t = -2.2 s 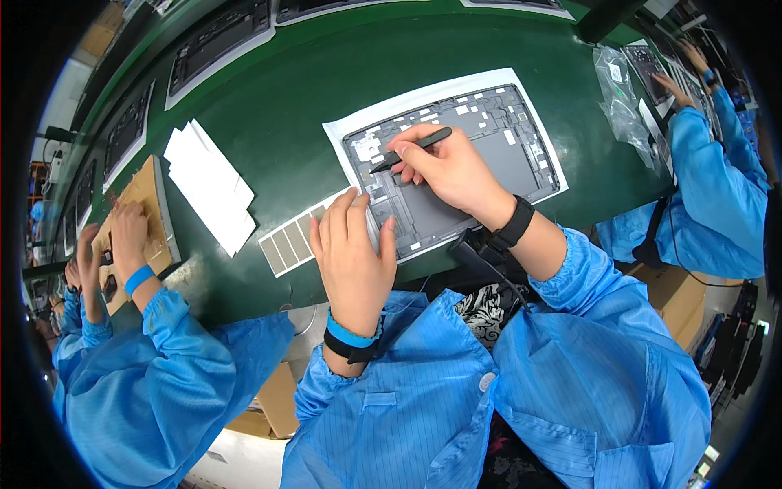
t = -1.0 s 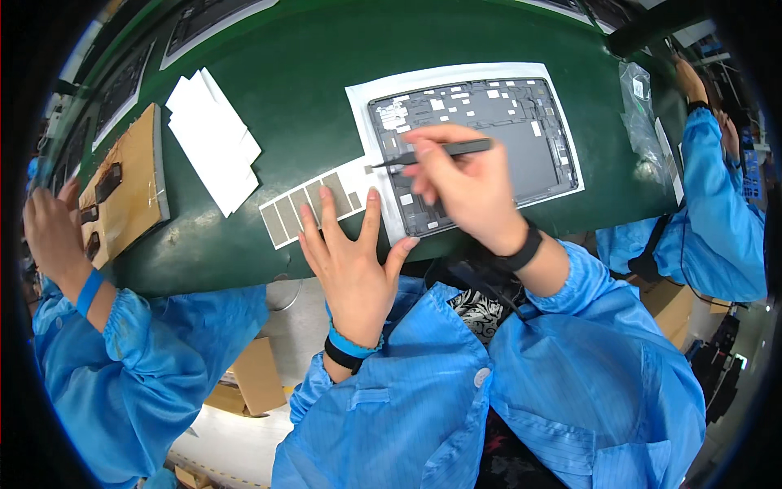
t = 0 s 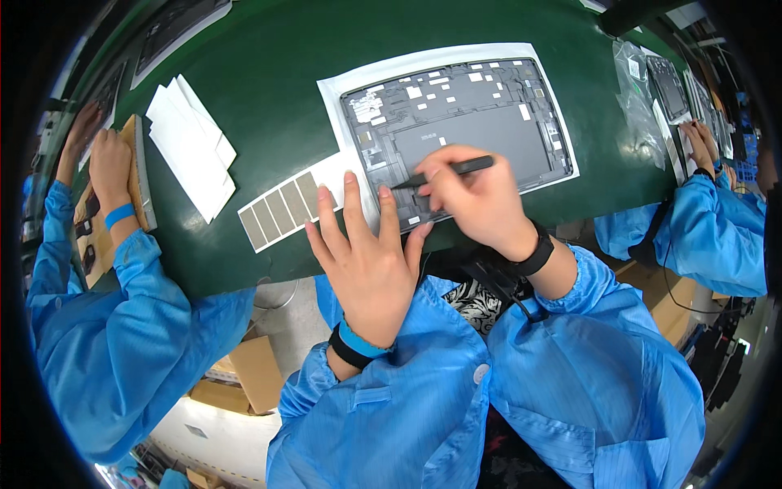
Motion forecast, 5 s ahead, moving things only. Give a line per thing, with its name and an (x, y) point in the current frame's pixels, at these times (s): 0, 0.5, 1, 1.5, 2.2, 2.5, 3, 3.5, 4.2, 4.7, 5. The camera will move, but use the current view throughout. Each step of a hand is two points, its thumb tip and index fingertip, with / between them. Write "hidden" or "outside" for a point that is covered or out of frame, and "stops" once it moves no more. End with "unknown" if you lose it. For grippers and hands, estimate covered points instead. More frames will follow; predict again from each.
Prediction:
black tweezers: (442, 172) (370, 173) (590, 131) (588, 132) (572, 147) (565, 153) (459, 77) (389, 29) (384, 26) (338, 18) hidden
gray tablet shell on white sheet: (455, 138) (455, 138) (455, 138) (455, 138) (455, 138) (446, 134) (335, 47) (293, 36) (300, 21) (268, 29) (256, 15)
left hand: (420, 231)/(388, 192) (390, 252)/(347, 206) (506, 222)/(501, 179) (539, 192)/(535, 148) (527, 187)/(508, 136) (352, 179)/(333, 187) (219, 70)/(221, 84) (192, 36)/(191, 44) (195, 32)/(190, 37) (179, 5)/outside unknown
right hand: (434, 163)/(422, 166) (351, 178)/(351, 176) (585, 122)/(571, 119) (581, 133)/(572, 132) (607, 125)/(595, 107) (556, 167)/(557, 146) (454, 105)/(445, 62) (388, 66)/(391, 50) (385, 57)/(386, 43) (341, 49)/(346, 38) (310, 29)/(324, 21)

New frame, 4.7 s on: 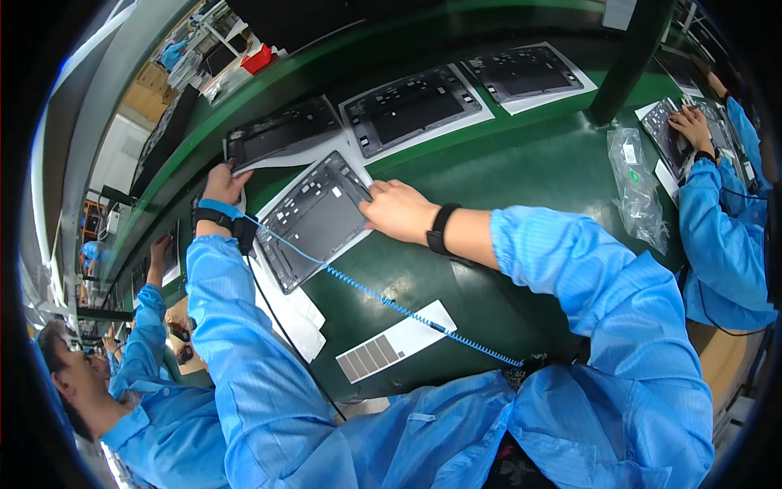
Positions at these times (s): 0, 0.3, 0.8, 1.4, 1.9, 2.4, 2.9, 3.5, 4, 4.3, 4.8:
black tweezers: (364, 193) hidden hidden hidden hidden (576, 281) (462, 349) (412, 337) (440, 277) (432, 277) (433, 279)
gray tablet shell on white sheet: (312, 220) (299, 202) (318, 144) (261, 253) stops
gray tablet shell on white sheet: (283, 131) (235, 115) (229, 187) (434, 301) (469, 300) (469, 294) stops
left hand: (232, 163)/(240, 154) (183, 157)/(190, 153) (163, 271)/(177, 257) (379, 358)/(373, 333) (406, 345)/(399, 330) (409, 355)/(396, 328) (391, 362)/(372, 340) (392, 362)/(373, 340) (385, 358)/(369, 339) (399, 331)/(385, 314) (403, 324)/(389, 306)
right hand: (372, 222)/(374, 210) (346, 202)/(355, 190) (338, 157)/(340, 150) (538, 250)/(519, 246) (543, 311)/(549, 271) (550, 306)/(561, 276) (491, 335)/(458, 324) (397, 337)/(405, 337) (429, 271)/(421, 264) (418, 272)/(414, 268) (418, 274)/(415, 273)

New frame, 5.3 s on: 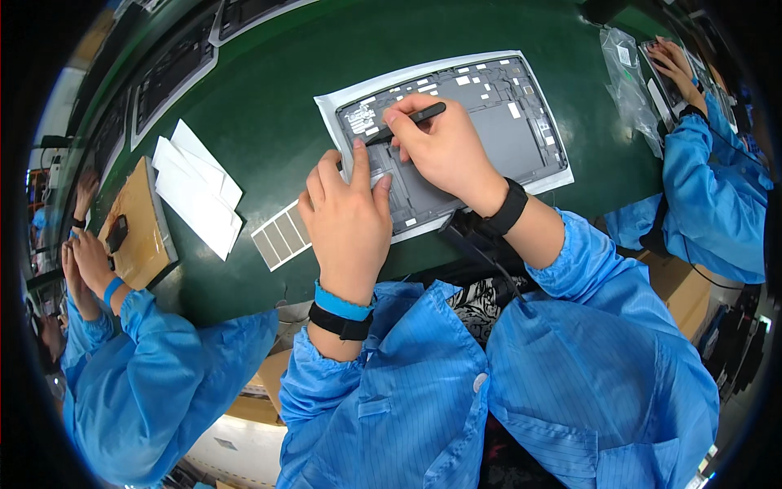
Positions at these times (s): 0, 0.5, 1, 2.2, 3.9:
black tweezers: (404, 123) (368, 197) (431, 183) (456, 181) (578, 131)
left hand: (377, 181)/(357, 142) (392, 265)/(353, 223) (389, 258)/(354, 221) (413, 242)/(377, 198) (539, 190)/(535, 148)
right hand: (388, 113)/(386, 121) (357, 195)/(360, 200) (414, 175)/(397, 166) (439, 172)/(427, 171) (573, 129)/(559, 129)

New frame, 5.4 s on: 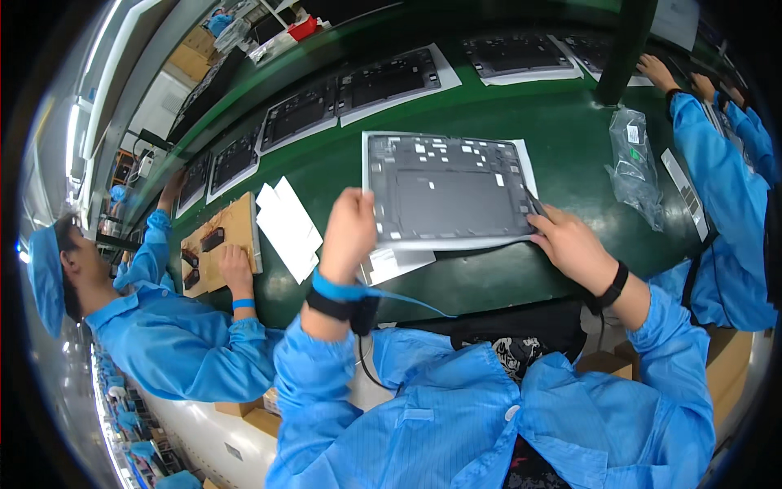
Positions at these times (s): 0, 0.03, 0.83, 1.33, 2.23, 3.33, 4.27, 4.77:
black tweezers: (536, 205) (529, 200) (470, 145) (477, 146) hidden hidden (626, 221) (524, 171)
gray tablet shell on white sheet: (450, 188) (443, 182) (403, 144) (404, 140) stops
gray tablet shell on white sheet: (299, 112) (299, 112) (304, 116) (295, 115) (260, 103) (642, 214) (560, 221) (561, 216)
gray tablet shell on white sheet: (390, 79) (390, 79) (390, 79) (390, 79) (390, 79) (390, 79) (390, 79) (334, 112)
left hand: (371, 193)/(370, 202) (364, 184)/(364, 193) (286, 151)/(283, 145) (270, 142)/(264, 141) (240, 141)/(230, 145) (548, 150)/(558, 146) (426, 121)/(429, 126) (286, 133)/(284, 136)
right hand: (536, 243)/(536, 219) (531, 238)/(528, 215) (472, 176)/(471, 159) (473, 170)/(471, 154) (463, 141)/(460, 134) (652, 221)/(622, 200) (615, 240)/(617, 224) (490, 160)/(483, 135)

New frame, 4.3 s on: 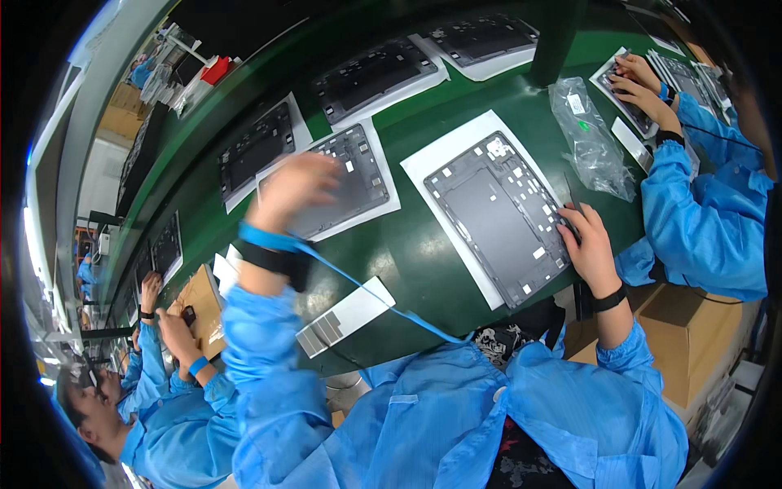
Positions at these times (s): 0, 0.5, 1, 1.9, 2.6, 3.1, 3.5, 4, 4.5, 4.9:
black tweezers: (573, 205) (447, 185) (333, 178) hidden hidden hidden (590, 323) (492, 233) (536, 191) (502, 215)
gray tablet shell on white sheet: (332, 183) (332, 183) (293, 204) hidden (209, 207) stops
gray tablet shell on white sheet: (257, 148) (254, 157) (190, 172) (517, 167) (429, 265) (496, 202) (532, 163) stops
gray tablet shell on white sheet: (373, 76) (373, 76) (373, 76) (373, 76) (373, 76) (373, 76) (373, 76) (306, 106) (278, 123) (344, 214)
left hand: (329, 165)/(336, 166) (215, 193)/(214, 196) (140, 209)/(145, 207) (240, 156)/(271, 104) (290, 269)/(280, 231) (427, 123)/(447, 106) (380, 107)/(381, 94) (264, 138)/(264, 142) (229, 158)/(232, 155) (266, 259)/(264, 249)
right hand: (565, 228)/(564, 212) (401, 198)/(388, 169) (348, 223)/(332, 186) (380, 223)/(345, 240) (562, 247)/(546, 215) (541, 280)/(554, 276) (568, 294)/(572, 297) (479, 265)/(480, 243) (524, 224)/(527, 203) (471, 266)/(462, 236)

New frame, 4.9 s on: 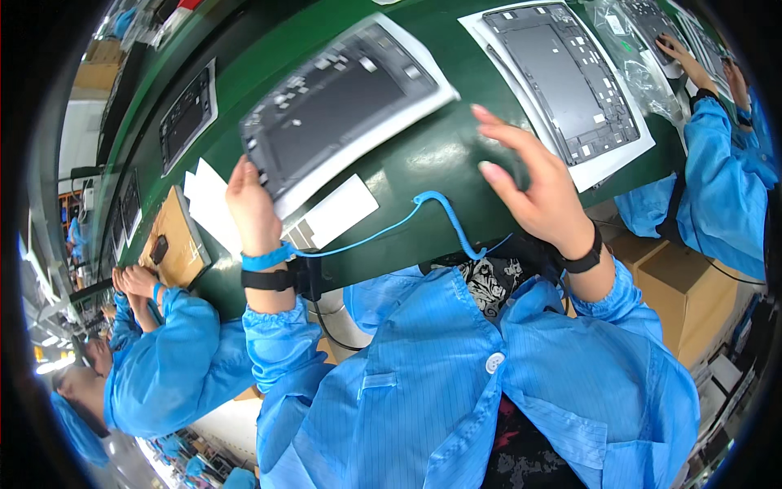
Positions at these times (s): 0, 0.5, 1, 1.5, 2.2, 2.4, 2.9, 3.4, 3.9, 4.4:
black tweezers: (527, 121) (454, 151) (337, 218) (333, 150) (314, 149) (315, 147) (323, 133) (330, 209) (302, 110) (297, 109)
left hand: (246, 161)/(246, 151) (316, 246)/(300, 219) (370, 267)/(341, 230) (327, 237)/(315, 222) (309, 203)/(291, 191) (309, 200)/(289, 183) (319, 231)/(283, 203) (357, 268)/(327, 235) (272, 251)/(262, 217) (286, 159)/(269, 141)
right hand: (489, 169)/(483, 131) (443, 142)/(413, 145) (325, 222)/(327, 221) (320, 151)/(317, 151) (303, 155)/(302, 157) (302, 153)/(301, 155) (302, 136)/(310, 149) (316, 214)/(317, 210) (288, 111)/(290, 113) (284, 113)/(286, 115)

